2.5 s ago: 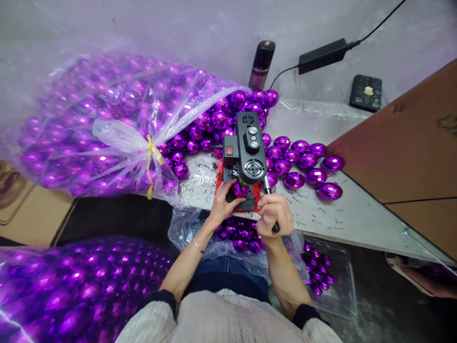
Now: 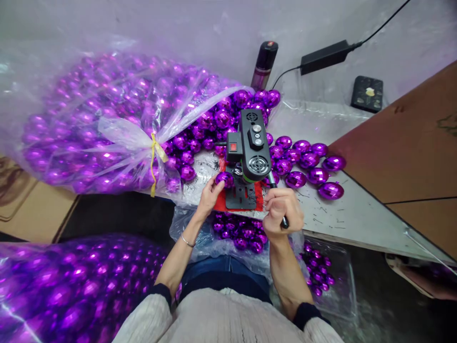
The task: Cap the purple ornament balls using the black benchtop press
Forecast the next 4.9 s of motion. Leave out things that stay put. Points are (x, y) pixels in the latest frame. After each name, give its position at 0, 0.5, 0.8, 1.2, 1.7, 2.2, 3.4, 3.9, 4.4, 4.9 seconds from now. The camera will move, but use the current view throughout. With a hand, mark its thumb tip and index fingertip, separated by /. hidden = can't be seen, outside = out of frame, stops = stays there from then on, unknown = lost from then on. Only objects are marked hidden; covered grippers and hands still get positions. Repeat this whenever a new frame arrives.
purple ornament ball: (224, 179) (236, 185) (240, 186) (243, 188) (242, 189) (241, 188) hidden hidden hidden hidden
purple ornament ball: hidden hidden (213, 174) (213, 174) (213, 174) (213, 174) (220, 173) (235, 182) (243, 187) (242, 188)
black press lever handle: (279, 207) (282, 206) (281, 206) (281, 207) (272, 208) (266, 206) (279, 207) (284, 205) (281, 207) (271, 208)
left hand: (224, 182)/(223, 174) (239, 192)/(232, 176) (243, 195)/(237, 177) (246, 198)/(241, 178) (247, 199)/(241, 179) (246, 199)/(241, 179) (228, 177)/(223, 168) (238, 186)/(230, 174) (248, 197)/(239, 178) (248, 198)/(239, 178)
right hand: (274, 201)/(264, 211) (275, 198)/(265, 209) (274, 199)/(264, 209) (276, 199)/(265, 211) (270, 210)/(259, 214) (267, 213)/(256, 215) (275, 199)/(265, 212) (278, 196)/(267, 210) (274, 200)/(265, 210) (271, 213)/(258, 214)

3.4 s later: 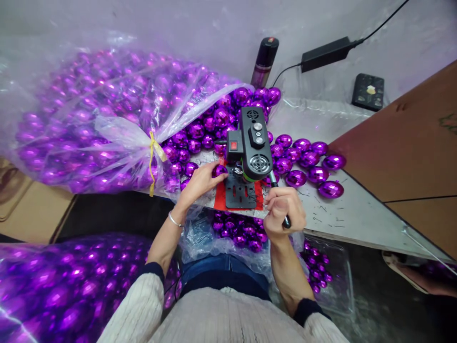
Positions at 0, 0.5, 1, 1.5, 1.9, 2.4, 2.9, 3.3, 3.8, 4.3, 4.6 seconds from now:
purple ornament ball: (220, 171) (235, 181) (242, 186) (242, 187) (242, 186) (243, 208) hidden hidden hidden hidden hidden
purple ornament ball: (186, 186) (186, 186) (186, 186) (186, 186) (186, 186) (186, 186) (194, 185) (220, 187) (223, 210) (263, 237) (334, 259)
black press lever handle: (281, 207) (285, 204) (282, 207) (272, 207) (266, 207) (282, 207) (277, 208) (283, 206) (284, 201) stops
left hand: (228, 176)/(222, 167) (238, 185)/(230, 173) (248, 196)/(239, 177) (248, 197)/(239, 177) (248, 195)/(239, 177) (245, 225)/(236, 194) (203, 188)/(190, 172) (218, 187)/(219, 177) (218, 215)/(230, 214) (248, 247)/(261, 248) (221, 225)/(226, 222)
right hand: (276, 199)/(266, 211) (279, 195)/(268, 209) (276, 200)/(266, 209) (271, 213)/(258, 214) (266, 211)/(255, 212) (276, 196)/(266, 208) (272, 200)/(263, 210) (278, 196)/(266, 209) (259, 208)/(284, 187) (257, 243)/(259, 219) (330, 256)/(331, 251)

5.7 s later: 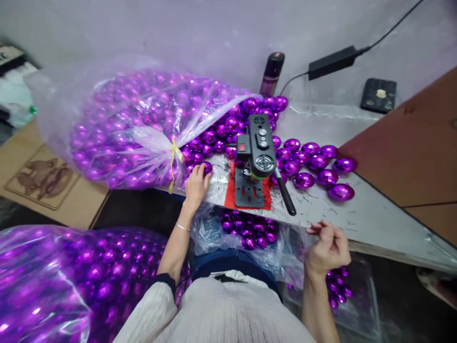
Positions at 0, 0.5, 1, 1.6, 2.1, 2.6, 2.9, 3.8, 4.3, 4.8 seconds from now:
purple ornament ball: (205, 169) (210, 164) (234, 178) (247, 187) (252, 188) (252, 188) (252, 188) (248, 212) hidden hidden
purple ornament ball: hidden hidden hidden hidden hidden hidden hidden hidden (188, 167) (225, 179)
black press lever handle: (286, 195) (286, 195) (286, 195) (286, 195) (286, 195) (277, 203) (275, 203) (282, 200) stops
left hand: (209, 174)/(205, 164) (216, 167)/(209, 158) (235, 180)/(229, 176) (253, 196)/(245, 180) (256, 198)/(249, 179) (256, 199)/(250, 180) (256, 199)/(250, 180) (243, 216)/(234, 190) (194, 173)/(194, 163) (225, 177)/(226, 173)
right hand: (328, 228)/(322, 225) (288, 214)/(284, 212) (285, 210)/(281, 209) (289, 212)/(283, 210) (274, 208)/(293, 193) (273, 208)/(266, 208) (274, 209)/(266, 209) (275, 196)/(270, 205) stops

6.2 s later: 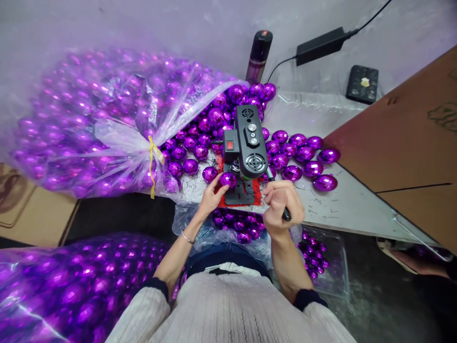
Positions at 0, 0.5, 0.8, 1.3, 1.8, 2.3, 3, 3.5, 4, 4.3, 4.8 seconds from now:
purple ornament ball: (228, 180) (236, 182) (236, 184) (238, 184) (240, 183) (240, 184) (239, 183) (243, 204) hidden hidden hidden
purple ornament ball: (210, 174) (210, 174) (210, 174) (210, 174) (210, 174) (210, 174) (210, 174) (210, 174) (216, 172) (231, 178) (241, 183)
black press lever handle: (280, 200) (281, 200) (279, 200) (279, 201) (278, 201) (268, 203) (262, 202) (278, 200) (276, 201) (282, 197) (280, 199)
left hand: (228, 185)/(224, 173) (238, 191)/(233, 175) (238, 193)/(234, 177) (241, 192)/(238, 178) (244, 191)/(240, 175) (244, 192)/(239, 176) (244, 191)/(239, 175) (241, 218)/(235, 192) (223, 169)/(217, 165) (233, 180)/(227, 172) (246, 192)/(237, 175)
right hand: (273, 192)/(264, 204) (273, 192)/(262, 203) (271, 193)/(262, 203) (271, 194)/(263, 204) (271, 195)/(263, 205) (265, 206)/(256, 207) (261, 206)/(252, 208) (272, 192)/(263, 204) (271, 195)/(262, 206) (278, 188)/(266, 204) (273, 193)/(263, 204)

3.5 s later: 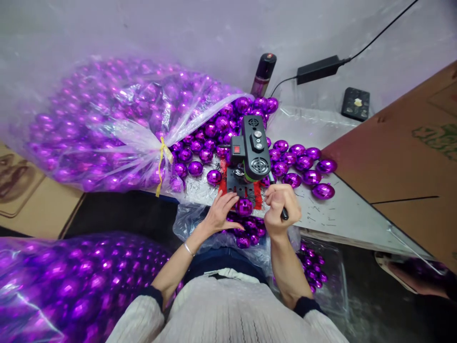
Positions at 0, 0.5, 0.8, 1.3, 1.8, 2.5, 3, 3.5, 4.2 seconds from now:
purple ornament ball: (214, 177) (220, 174) (234, 180) (243, 186) (243, 186) (242, 188) hidden hidden hidden
purple ornament ball: (195, 169) (195, 169) (195, 169) (195, 169) (195, 169) (195, 169) (194, 169) (211, 174) (239, 186)
black press lever handle: (279, 200) (277, 201) (283, 197) (281, 200) (269, 204) (272, 203) (276, 201) stops
left hand: (241, 221)/(237, 195) (227, 172)/(221, 169) (235, 183)/(230, 176) (247, 196)/(240, 179) (247, 197)/(239, 180) (246, 196)/(239, 179) (212, 184)/(199, 169) (209, 174)/(209, 166) (245, 194)/(237, 178)
right hand: (274, 193)/(265, 204) (273, 195)/(264, 206) (280, 188)/(269, 203) (275, 193)/(266, 204) (266, 207)/(258, 209) (270, 200)/(260, 207) (271, 195)/(263, 206) stops

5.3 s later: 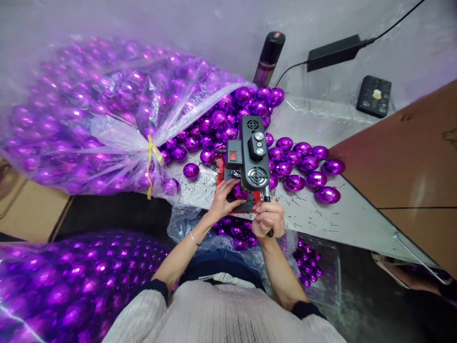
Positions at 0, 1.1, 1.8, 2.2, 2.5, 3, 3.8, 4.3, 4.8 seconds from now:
purple ornament ball: (191, 171) (188, 176) (224, 186) (240, 191) (241, 192) (242, 190) (241, 190) hidden hidden
black press lever handle: (268, 214) (275, 216) (284, 215) (281, 216) (279, 217) (269, 215) (267, 213) (277, 217) (276, 215)
left hand: (246, 201)/(240, 182) (207, 185)/(195, 169) (227, 185)/(224, 177) (242, 197)/(236, 179) (246, 199)/(239, 180) (246, 199)/(238, 181) (246, 199)/(238, 180) (239, 232)/(229, 196) (213, 153)/(208, 151)
right hand: (266, 219)/(254, 219) (270, 209)/(261, 218) (280, 205)/(268, 219) (275, 207)/(265, 218) (272, 209)/(262, 218) (265, 218)/(256, 218) (265, 217)/(254, 219) (272, 209)/(262, 219) (270, 211)/(260, 219)

